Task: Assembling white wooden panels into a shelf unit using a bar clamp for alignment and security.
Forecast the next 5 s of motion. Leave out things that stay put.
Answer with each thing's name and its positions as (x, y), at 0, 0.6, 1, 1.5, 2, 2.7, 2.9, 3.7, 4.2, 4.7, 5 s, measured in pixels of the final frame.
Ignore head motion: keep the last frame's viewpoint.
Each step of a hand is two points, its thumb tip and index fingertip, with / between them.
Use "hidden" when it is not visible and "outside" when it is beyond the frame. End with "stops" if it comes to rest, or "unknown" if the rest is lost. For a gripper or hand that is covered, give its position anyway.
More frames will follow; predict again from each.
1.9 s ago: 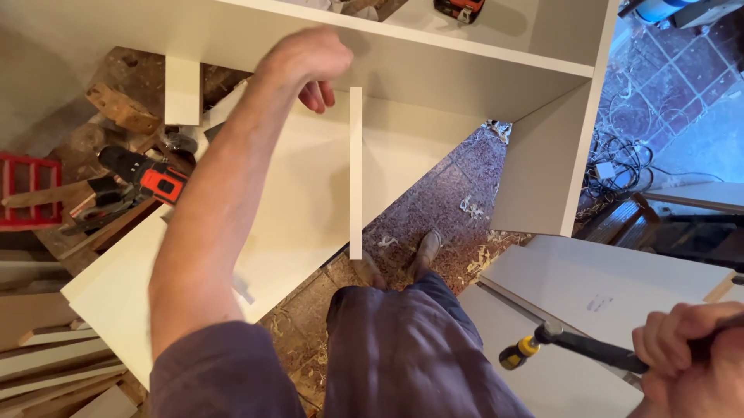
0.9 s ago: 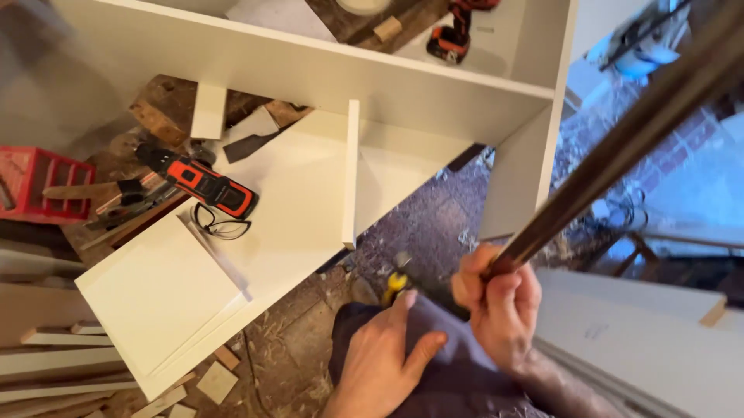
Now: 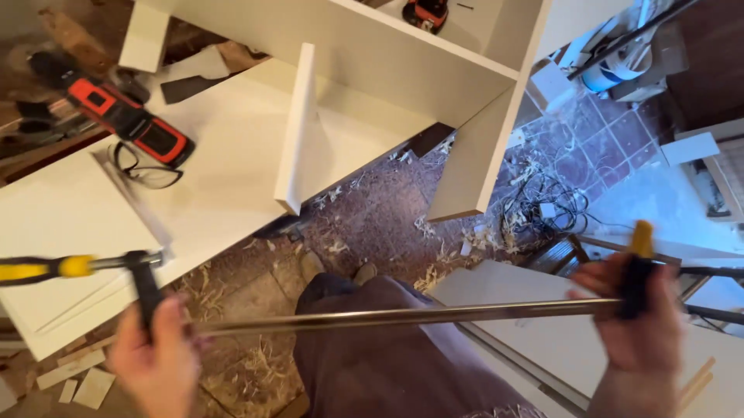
bar clamp with yellow and black handle: (349, 319) (275, 264) (377, 186) (420, 135) (474, 155) (490, 286) (466, 309) (384, 291) (384, 252) (385, 239) (388, 235)
small white wooden panel: (299, 130) (299, 130) (299, 130) (299, 130) (299, 130) (296, 132) (294, 139) (453, 143) (465, 143) stops
left hand: (174, 303)/(176, 295) (291, 208)/(258, 238) (408, 143)/(379, 154) (526, 133)/(494, 150) (522, 150)/(483, 140) (513, 267)/(520, 255) (482, 294)/(493, 283) (397, 286)/(413, 283) (395, 248)/(410, 249) (395, 236)/(410, 235) (396, 229)/(410, 228)
right hand: (667, 271)/(613, 257) (545, 263)/(522, 272) (565, 214)/(572, 230) (516, 60)/(445, 72) (522, 99)/(518, 112) (332, 131)/(282, 114) (320, 130)/(306, 112) (480, 116)/(479, 115) (485, 128)/(467, 129) (485, 129)/(467, 130) (481, 133)/(462, 132)

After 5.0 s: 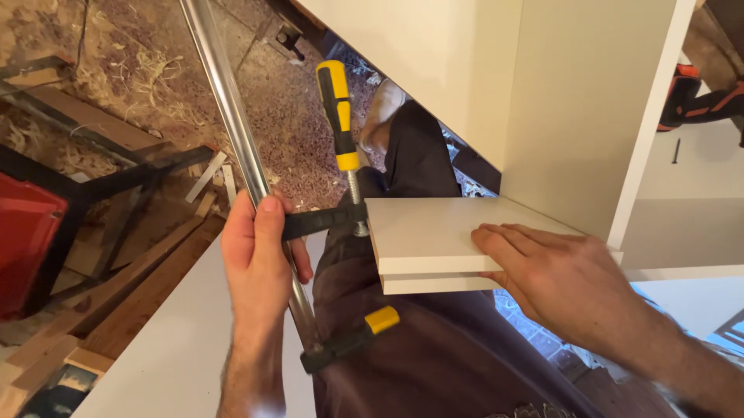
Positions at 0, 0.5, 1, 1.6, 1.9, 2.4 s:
bar clamp with yellow and black handle: (256, 186) (326, 169) (346, 178) (377, 178) (385, 176) (408, 185)
small white wooden panel: (465, 235) (482, 213) (511, 203) (542, 203) (552, 204) (564, 212)
left hand: (270, 198)/(288, 218) (339, 188)/(355, 206) (366, 206)/(372, 206) (403, 199)/(402, 213) (410, 199)/(410, 210) (426, 210)/(424, 222)
right hand: (487, 268)/(480, 238) (484, 259)/(481, 225) (482, 251)/(494, 221) (493, 266)/(515, 226) (538, 241)/(521, 228) (542, 231)/(536, 235)

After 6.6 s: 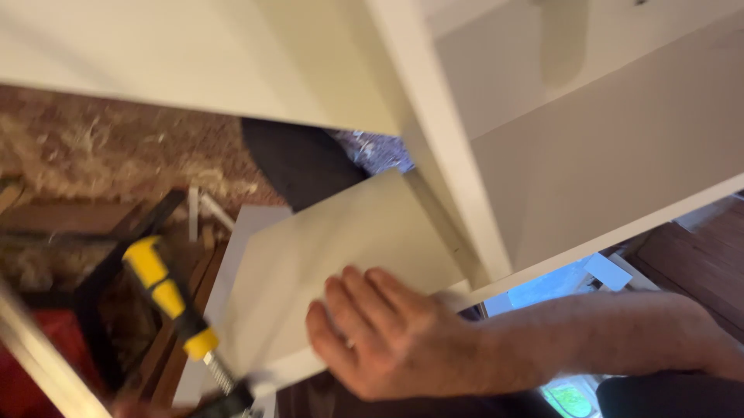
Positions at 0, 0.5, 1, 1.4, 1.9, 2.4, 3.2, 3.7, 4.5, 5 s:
bar clamp with yellow and black handle: hidden outside outside (114, 369) (136, 372) (197, 323) (211, 335) (233, 305) (232, 306) (228, 297)
small white wooden panel: (343, 261) (238, 342) (234, 364) (258, 343) (257, 324) (261, 313) (257, 335) (284, 310) (298, 328) (328, 305)
right hand: (319, 324)/(323, 311) outside/(255, 345) outside/(248, 358) outside/(256, 357) (288, 365)/(234, 342) (287, 364)/(251, 332) (268, 367)/(244, 334) (331, 352)/(263, 317) (201, 181)/(161, 152) (187, 202)/(202, 176)

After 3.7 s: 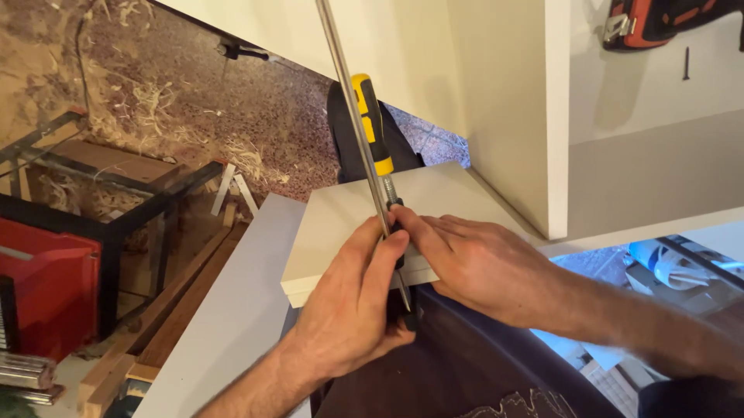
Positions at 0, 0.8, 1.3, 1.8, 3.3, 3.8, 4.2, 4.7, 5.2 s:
bar clamp with yellow and black handle: (378, 197) (388, 191) (383, 186) (377, 180) (403, 177) (406, 182) (407, 179) (407, 183) (426, 190)
small white wooden panel: (413, 215) (431, 224) (448, 221) (426, 193) (386, 214) (384, 216) (358, 209) (359, 207) (392, 224)
left hand: (409, 318)/(398, 234) (417, 297)/(409, 238) (427, 293)/(417, 235) (412, 309)/(404, 231) (306, 205)/(322, 195) (300, 204)/(314, 188) (256, 262)/(296, 239) (248, 256)/(298, 234) (306, 209)/(313, 195)
right hand: (438, 263)/(400, 213) (396, 87)/(368, 61) (377, 102)/(384, 91) (434, 339)/(426, 201) (419, 222)/(391, 202) (435, 224)/(396, 203) (408, 261)/(393, 203) (405, 271)/(396, 200) (426, 272)/(410, 213)

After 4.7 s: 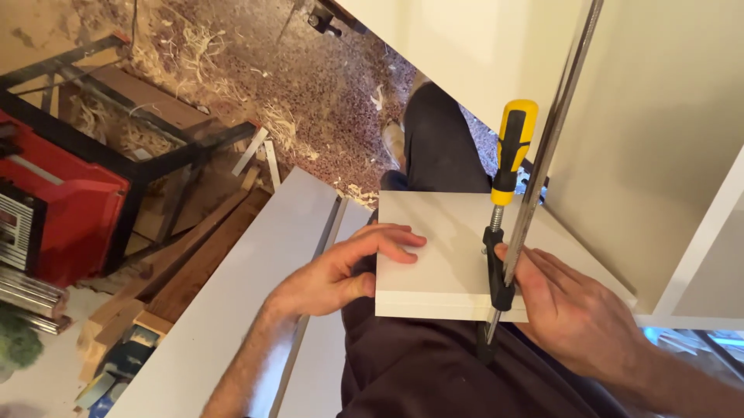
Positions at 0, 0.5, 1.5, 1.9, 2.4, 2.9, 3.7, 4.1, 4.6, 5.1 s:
bar clamp with yellow and black handle: (521, 232) (528, 243) (534, 240) (555, 235) (564, 232) (563, 236) (547, 240) (562, 234) (550, 232) (548, 232)
small white wooden panel: (477, 250) (474, 258) (471, 254) (458, 255) (457, 254) (460, 248) (461, 262) (449, 270) (432, 267) (434, 264)
left hand: (375, 283)/(409, 262) (377, 216)/(384, 202) (383, 216)/(391, 208) (379, 213)/(387, 208) (377, 213)/(383, 216) (382, 209)/(384, 214) (375, 284)/(393, 250) (378, 293)/(387, 272) (365, 292)/(377, 277) (367, 296)/(383, 277)
right hand: (497, 318)/(507, 247) (507, 318)/(513, 261) (510, 316)/(516, 263) (511, 326)/(521, 255) (523, 318)/(535, 249) (522, 321)/(521, 252) (515, 329)/(521, 254) (520, 321)/(535, 246) (523, 318)/(525, 249) (510, 316)/(529, 243)

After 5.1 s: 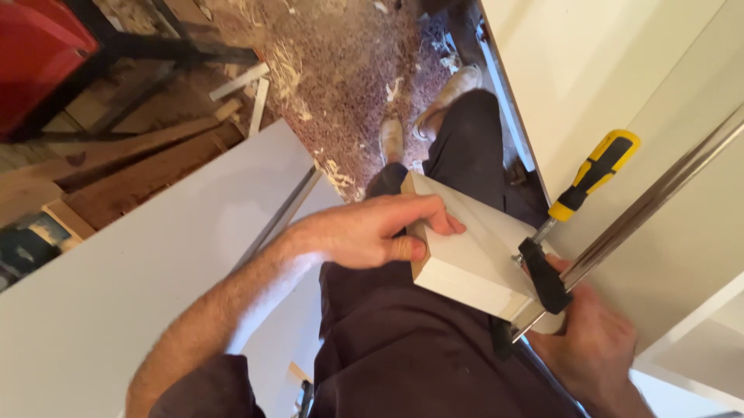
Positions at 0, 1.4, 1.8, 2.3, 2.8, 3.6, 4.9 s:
small white wooden panel: (479, 246) (476, 256) (477, 253) (475, 251) (497, 246) (538, 258) (483, 246)
left hand: (426, 250)/(447, 237) (405, 187)/(409, 188) (408, 187)/(406, 191) (405, 186)/(404, 183) (448, 273)/(434, 263) (472, 271)/(460, 272) (428, 266)/(408, 250)
right hand: (518, 319)/(558, 258) (532, 313)/(547, 267) (539, 303)/(545, 271) (526, 322)/(552, 263) (529, 323)/(561, 267) (607, 354)/(634, 350) (595, 342)/(627, 344)

